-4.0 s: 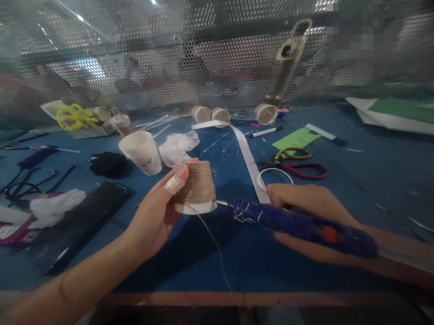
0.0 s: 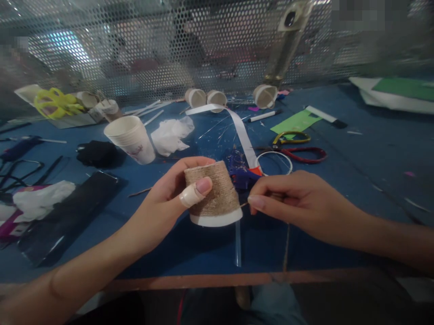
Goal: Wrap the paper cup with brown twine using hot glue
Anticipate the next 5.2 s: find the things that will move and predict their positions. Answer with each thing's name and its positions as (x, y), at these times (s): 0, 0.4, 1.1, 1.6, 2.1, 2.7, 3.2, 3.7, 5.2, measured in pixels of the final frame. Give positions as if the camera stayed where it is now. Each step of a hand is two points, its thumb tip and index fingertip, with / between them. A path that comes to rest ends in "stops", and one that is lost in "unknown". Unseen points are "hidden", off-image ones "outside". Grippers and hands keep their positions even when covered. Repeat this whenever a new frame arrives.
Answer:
twine-wrapped paper cup: (213, 194) (217, 196) (219, 198) (197, 191) (187, 188) (185, 176) (185, 175) (187, 177) (184, 174)
blue hot glue gun: (243, 175) (243, 175) (243, 175) (244, 177) (247, 172) (297, 151) (296, 197) (300, 212) (294, 212)
brown twine strand: (245, 204) (248, 202) (249, 204) (237, 239) (224, 247) (215, 238) (212, 238) (211, 236) (209, 236)
left hand: (207, 175)/(213, 167) (206, 180)/(216, 171) (212, 176)/(217, 163) (201, 171)/(201, 145) (181, 157)/(197, 153) (176, 151)/(188, 145) (173, 146)/(182, 144) (177, 151)/(188, 144) (174, 151)/(180, 141)
right hand: (243, 201)/(256, 217) (244, 200)/(260, 218) (247, 202)/(257, 217) (249, 188)/(242, 179) (261, 182)/(252, 166) (251, 168)/(268, 177) (256, 206)/(278, 208) (258, 209)/(283, 209) (258, 204)/(280, 206)

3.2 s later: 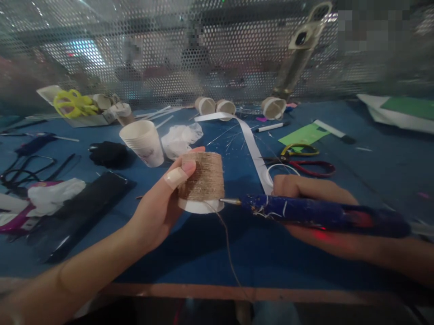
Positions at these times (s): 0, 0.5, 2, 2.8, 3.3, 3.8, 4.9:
twine-wrapped paper cup: (201, 182) (203, 185) (201, 182) (201, 184) (200, 184) (200, 183) (213, 193)
blue hot glue gun: (319, 215) (322, 230) (316, 229) (323, 233) (325, 233) (323, 232) (256, 190)
brown twine strand: (228, 248) (227, 246) (225, 246) (225, 249) (222, 246) (219, 245) (218, 256)
left hand: (195, 155)/(199, 152) (198, 159)/(204, 152) (195, 160)/(198, 149) (200, 159)/(204, 152) (198, 159)/(202, 152) (196, 155)/(203, 151) (217, 177)/(212, 155)
right hand: (272, 219)/(296, 224) (274, 222)/(300, 224) (272, 217)/(296, 221) (276, 224)/(300, 224) (277, 226)/(297, 224) (274, 220)/(300, 222) (277, 306)/(258, 268)

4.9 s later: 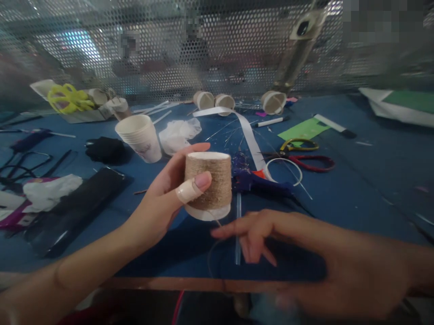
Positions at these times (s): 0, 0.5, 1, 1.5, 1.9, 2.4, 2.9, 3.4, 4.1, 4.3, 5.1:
twine-wrapped paper cup: (208, 186) (211, 187) (216, 193) (221, 198) (224, 199) (228, 200) (229, 199) (228, 198) (225, 201) (218, 194) (208, 188)
blue hot glue gun: (252, 182) (252, 182) (252, 182) (252, 182) (252, 182) (252, 182) (252, 182) (252, 182) (252, 182) (252, 182) (275, 152)
brown twine strand: (212, 248) (238, 221) (248, 219) (251, 217) (253, 215) (255, 215) (255, 213) (253, 214) (263, 248) (251, 245) (231, 251)
left hand: (212, 169)/(208, 148) (219, 182)/(211, 152) (227, 189)/(214, 158) (225, 186)/(220, 164) (225, 186)/(226, 171) (231, 187)/(229, 172) (228, 186)/(231, 173) (230, 186)/(227, 169) (241, 197)/(227, 164) (230, 186)/(221, 160) (205, 169)/(212, 154)
right hand: (271, 297)/(253, 260) (247, 228)/(244, 230) (256, 218)/(259, 229) (257, 216)/(263, 227) (255, 213)/(263, 227) (255, 212)/(264, 227) (254, 210)/(263, 225) (255, 212)/(263, 224) (250, 216)/(256, 229) (256, 201)/(254, 208) (273, 165)/(279, 149)

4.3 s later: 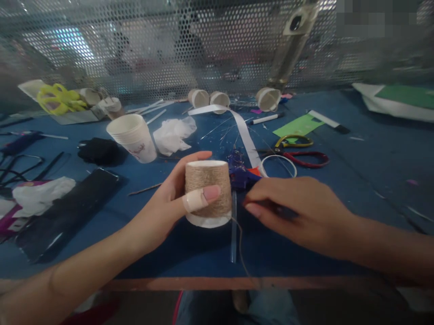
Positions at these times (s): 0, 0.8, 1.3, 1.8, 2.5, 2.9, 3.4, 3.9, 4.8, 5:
twine-wrapped paper cup: (208, 193) (197, 187) (193, 179) (192, 178) (192, 179) (195, 179) (194, 178) (192, 178) (195, 182) (195, 182)
blue hot glue gun: (244, 177) (266, 150) (308, 205) (305, 215) (306, 226) (304, 231) (305, 232) (301, 226) (301, 231) (301, 232)
brown twine strand: (241, 244) (221, 250) (212, 238) (213, 239) (211, 240) (211, 240) (212, 238) (212, 238) (208, 240) (209, 239)
left hand: (219, 185)/(212, 158) (193, 168)/(202, 152) (188, 159)/(203, 159) (188, 160)/(197, 148) (193, 163)/(192, 149) (198, 168)/(193, 148) (199, 169)/(191, 148) (193, 163)/(189, 147) (198, 163)/(196, 154) (197, 162)/(197, 154)
right hand: (247, 199)/(246, 206) (265, 163)/(270, 146) (270, 209)/(277, 213) (265, 205)/(280, 213) (275, 204)/(285, 215) (276, 202)/(285, 215) (285, 196)/(284, 211) (281, 198)/(282, 210) (283, 201)/(286, 209) (282, 205)/(284, 209)

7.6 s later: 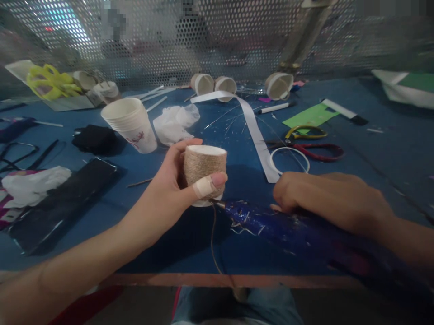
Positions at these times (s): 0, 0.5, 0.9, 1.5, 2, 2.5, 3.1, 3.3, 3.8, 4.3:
twine-wrapped paper cup: (205, 175) (206, 175) (192, 167) (188, 170) (199, 182) (201, 188) (205, 186) (207, 187) (210, 186) (212, 187)
blue hot glue gun: (319, 241) (314, 241) (273, 190) (249, 176) stops
brown twine strand: (212, 242) (212, 241) (210, 237) (202, 242) (220, 227) (232, 218) (236, 212) (238, 209) (246, 209) (245, 207)
left hand: (226, 172)/(202, 144) (225, 174)/(205, 143) (207, 154)/(192, 138) (201, 154)/(190, 136) (212, 173)/(202, 148) (212, 169)/(208, 154) (219, 170)/(215, 153) (219, 170)/(217, 155) (217, 162)/(221, 156) (217, 160)/(220, 154)
right hand: (281, 213)/(285, 219) (276, 218)/(282, 217) (276, 187)/(269, 182) (247, 274)/(232, 272) (237, 250)/(235, 248) (236, 221)/(252, 240) (239, 211)/(251, 228) (239, 208)/(248, 223) (251, 207)/(257, 219) (248, 204)/(257, 218)

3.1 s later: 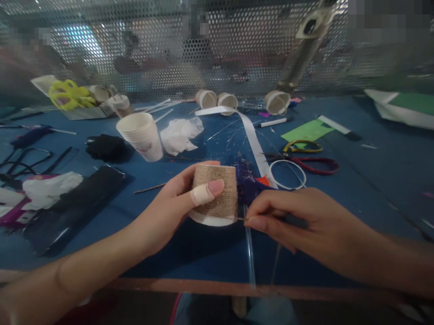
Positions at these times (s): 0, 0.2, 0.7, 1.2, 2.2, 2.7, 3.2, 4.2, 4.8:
twine-wrapped paper cup: (214, 195) (216, 195) (220, 195) (221, 196) (215, 192) (219, 192) (226, 195) (208, 180) (213, 188)
blue hot glue gun: (251, 188) (251, 188) (251, 188) (251, 188) (251, 188) (251, 188) (251, 188) (257, 187) (291, 146)
brown twine strand: (241, 219) (243, 217) (251, 216) (250, 214) (242, 214) (252, 213) (255, 213) (255, 232) (256, 240)
left hand: (228, 182)/(223, 166) (229, 182)/(224, 167) (228, 175)/(229, 169) (228, 174)/(228, 167) (231, 178)/(220, 162) (225, 173)/(225, 163) (224, 178)/(226, 164) (214, 157)/(211, 154) (207, 166)/(216, 155)
right hand: (245, 218)/(256, 234) (245, 215)/(253, 230) (256, 215)/(260, 226) (253, 212)/(261, 225) (246, 217)/(250, 226) (261, 213)/(264, 229) (259, 212)/(267, 229) (273, 194)/(256, 179) (287, 160)/(290, 143)

